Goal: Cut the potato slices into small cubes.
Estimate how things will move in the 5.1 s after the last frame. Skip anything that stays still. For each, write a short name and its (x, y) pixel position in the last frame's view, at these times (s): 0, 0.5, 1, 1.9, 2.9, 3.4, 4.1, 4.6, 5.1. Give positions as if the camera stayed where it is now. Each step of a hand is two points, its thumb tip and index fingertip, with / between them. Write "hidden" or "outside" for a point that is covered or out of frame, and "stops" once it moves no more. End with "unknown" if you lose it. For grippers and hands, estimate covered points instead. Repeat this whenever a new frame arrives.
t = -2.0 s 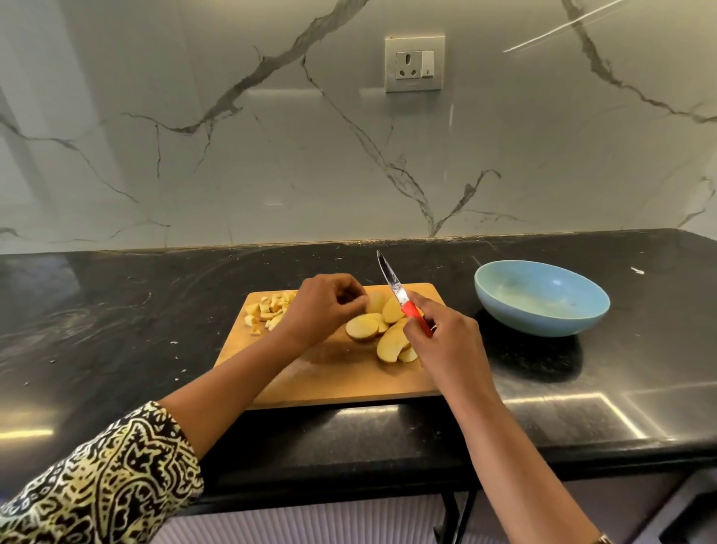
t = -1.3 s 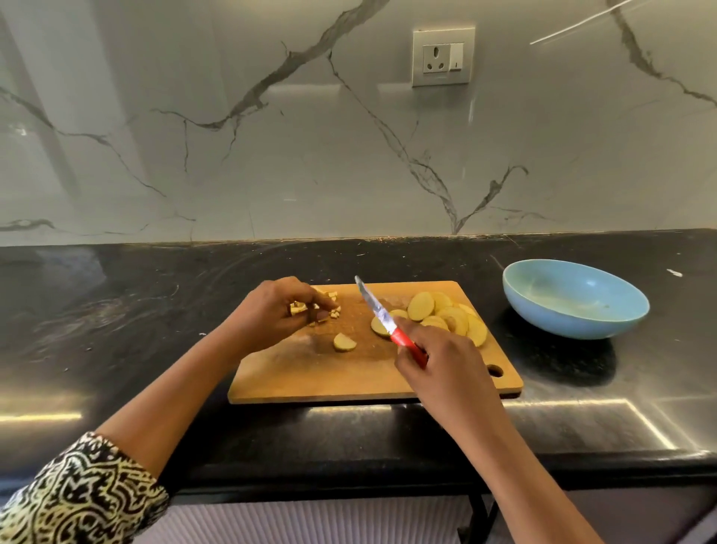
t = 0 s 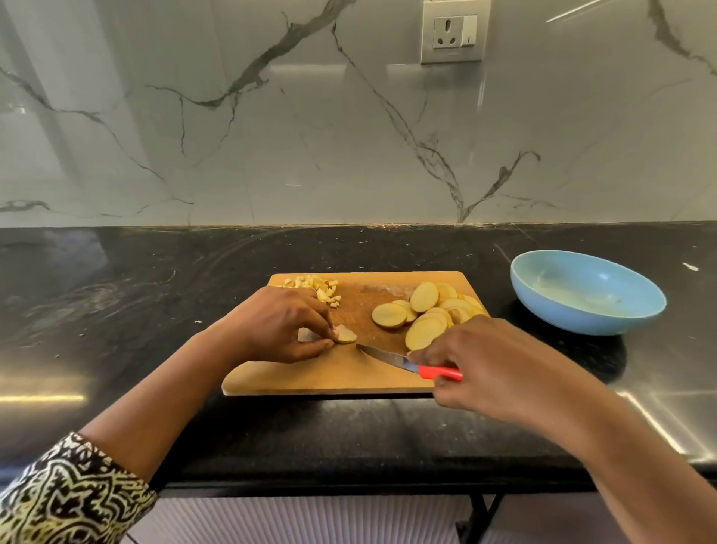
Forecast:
red-handled knife: (414, 368) (430, 358) (415, 360) (377, 350) (380, 347) (373, 348) (410, 308) (423, 307) (432, 308)
small potato piece: (344, 335) (349, 333) (349, 329) (350, 323) (341, 319) (348, 318) hidden hidden hidden
left hand: (337, 343)/(339, 344) (339, 331)/(347, 327) (348, 319)/(345, 314) (349, 325)/(349, 319) (342, 321)/(348, 313) (341, 320)/(337, 314) (357, 324)/(365, 312) (339, 303)/(348, 292) (354, 301)/(360, 283)
right hand: (420, 372)/(388, 347) (438, 364)/(406, 332) (419, 363)/(395, 338) (371, 347)/(369, 335) (370, 340)/(360, 309) (369, 345)/(359, 310) (407, 319)/(410, 281) (422, 318)/(424, 285) (433, 319)/(434, 285)

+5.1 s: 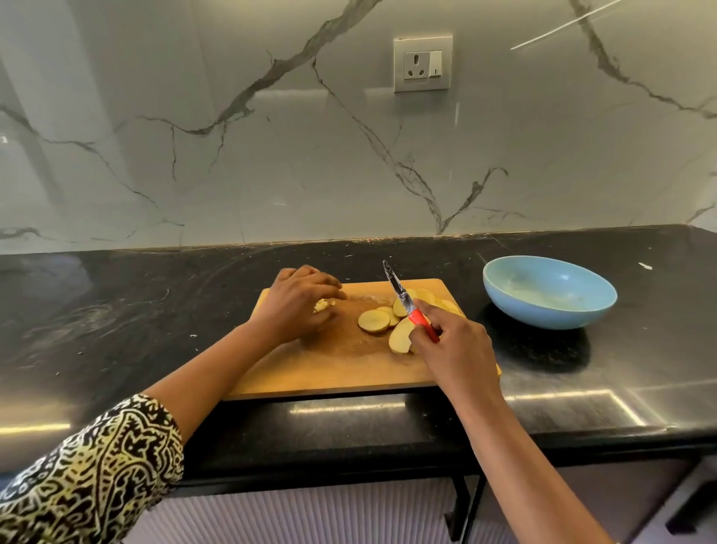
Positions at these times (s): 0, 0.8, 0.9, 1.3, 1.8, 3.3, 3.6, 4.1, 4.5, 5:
red-handled knife: (411, 311) (375, 352) (367, 355) (368, 345) (360, 338) (395, 357) (359, 342) (367, 366) (406, 360) (401, 362)
round potato slice: (373, 321) (323, 345) (323, 345) (332, 335) (333, 337) (331, 338) (325, 338) (330, 336) (333, 337) (347, 333)
left hand: (341, 309)/(347, 292) (303, 353)/(315, 338) (307, 354)/(318, 342) (325, 347)/(331, 337) (328, 345)/(332, 339) (322, 352)/(331, 343) (319, 349)/(331, 340) (319, 356)/(334, 336) (316, 345)/(330, 320) (337, 339)/(346, 322)
right hand: (413, 321)/(413, 291) (375, 351)/(361, 319) (366, 356)/(352, 330) (365, 339)/(354, 317) (357, 337)/(349, 325) (399, 347)/(371, 330) (357, 342)/(342, 321) (364, 361)/(340, 332) (408, 359)/(384, 335) (395, 360)/(384, 343)

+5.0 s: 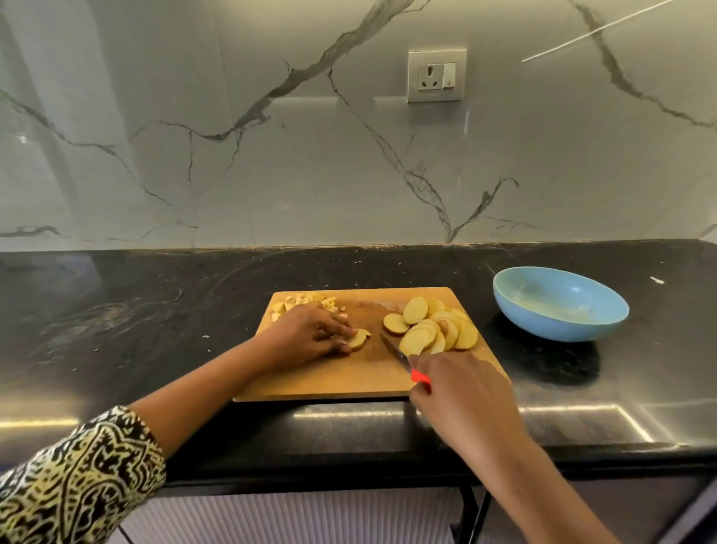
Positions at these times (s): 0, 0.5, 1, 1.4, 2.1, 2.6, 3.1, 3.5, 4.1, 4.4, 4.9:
red-handled knife: (411, 369) (384, 365) (381, 366) (369, 363) (355, 353) (362, 366) (366, 374) (338, 349) (399, 335) stops
round potato slice: (356, 339) (351, 340) (351, 339) (354, 341) (353, 341) (350, 340) (348, 341) (349, 339) (354, 341) (323, 326) hidden
left hand: (346, 344)/(356, 328) (351, 347)/(348, 328) (352, 345)/(349, 330) (352, 344)/(348, 330) (346, 346)/(341, 332) (340, 345)/(335, 335) (337, 343)/(333, 331) (336, 342)/(330, 334) (355, 343)/(371, 338) (326, 311)/(338, 304) (335, 321)/(344, 314)
right hand: (405, 367)/(394, 350) (377, 356)/(366, 334) (374, 360)/(363, 335) (366, 373)/(358, 351) (347, 356)/(347, 346) (356, 361)/(347, 332) (359, 369)/(350, 332) (332, 360)/(332, 346) (394, 347)/(395, 311) (398, 347)/(396, 313) (401, 343)/(399, 310)

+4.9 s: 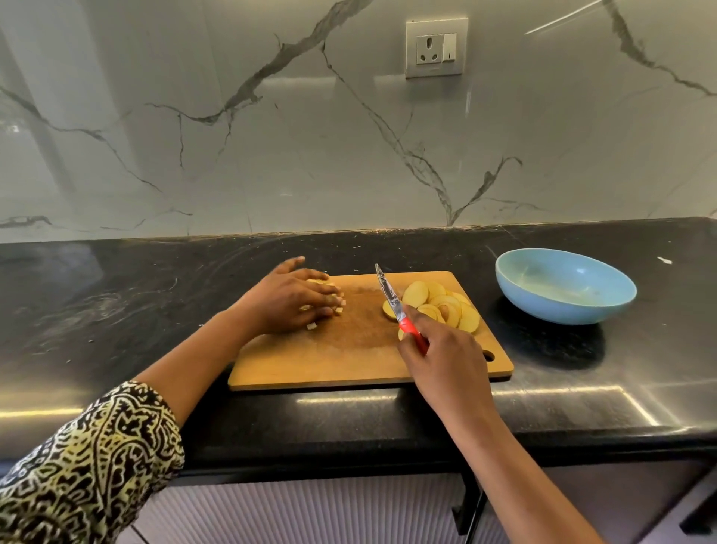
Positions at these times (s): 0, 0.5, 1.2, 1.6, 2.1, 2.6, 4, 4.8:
red-handled knife: (402, 317) (430, 299) (435, 303) (385, 347) (387, 341) (392, 352) (388, 357) (373, 344)
round potato slice: (414, 294) (414, 294) (359, 313) (338, 334) (349, 334) stops
left hand: (332, 307)/(343, 300) (341, 304)/(351, 280) (362, 322)/(368, 292) (334, 345)/(338, 324) (344, 346)/(348, 332) (343, 345)/(345, 332) (331, 352)/(344, 344) (330, 354)/(341, 345)
right hand: (400, 329)/(398, 295) (429, 311)/(426, 280) (432, 313)/(431, 278) (386, 343)/(370, 314) (383, 335)/(369, 315) (392, 348)/(380, 336) (386, 354)/(365, 337) (369, 346)/(352, 321)

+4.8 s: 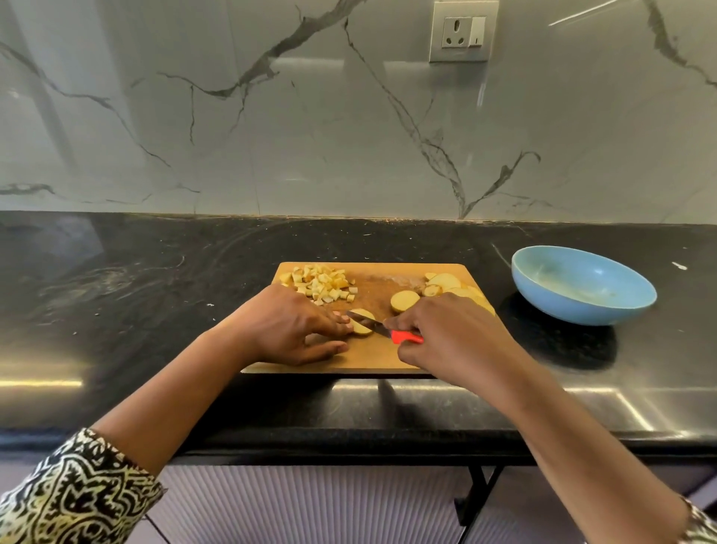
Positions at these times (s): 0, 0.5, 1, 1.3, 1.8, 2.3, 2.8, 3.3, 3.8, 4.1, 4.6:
red-handled knife: (390, 333) (408, 363) (439, 353) (435, 346) (401, 347) (388, 343) (395, 342) (380, 333) (412, 342) (383, 342) (400, 357)
left hand: (344, 341)/(354, 333) (346, 339)/(355, 332) (354, 333)/(380, 305) (361, 329)/(367, 305) (351, 327)/(348, 300) (356, 324)/(350, 309) (354, 323)/(345, 300) (355, 323)/(348, 306) stops
right hand: (386, 335)/(369, 309) (407, 362)/(380, 334) (442, 354)/(416, 323) (435, 346)/(417, 314) (396, 343)/(388, 325) (379, 337)/(375, 330) (388, 337)/(378, 305) (372, 327)/(368, 316) (412, 341)/(389, 309) (376, 340)/(365, 316) (395, 356)/(378, 323)

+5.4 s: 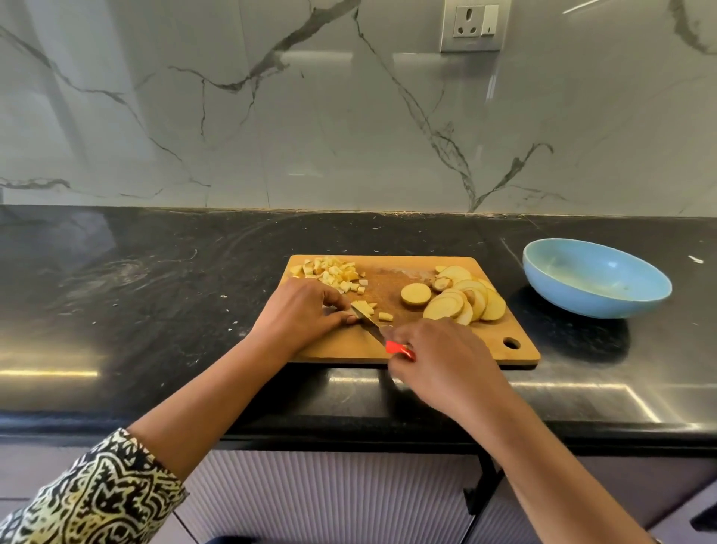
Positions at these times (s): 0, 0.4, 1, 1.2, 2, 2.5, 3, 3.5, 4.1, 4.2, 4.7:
red-handled knife: (385, 342) (378, 335) (391, 295) (417, 284) (433, 284) (432, 285) (458, 284) (459, 286) (468, 285) (469, 286) (455, 286)
round potato slice: (416, 294) (416, 294) (416, 294) (416, 294) (416, 294) (416, 294) (416, 294) (398, 272) (416, 241) (410, 243) (357, 305)
left hand: (358, 313)/(353, 301) (351, 313)/(346, 302) (346, 297)/(341, 284) (376, 319)/(379, 291) (375, 301)/(383, 295) (361, 306)/(363, 297) (397, 289)/(407, 263) (405, 289)/(416, 252) (417, 265)/(419, 229) (413, 261)/(414, 228) (378, 313)/(375, 286)
right hand: (381, 343)/(368, 313) (371, 336)/(361, 304) (385, 303)/(381, 272) (414, 293)/(416, 257) (430, 289)/(433, 254) (429, 292)/(434, 256) (458, 295)/(458, 261) (459, 297)/(460, 264) (468, 295)/(470, 263) (467, 295)/(469, 263) (455, 298)/(457, 265)

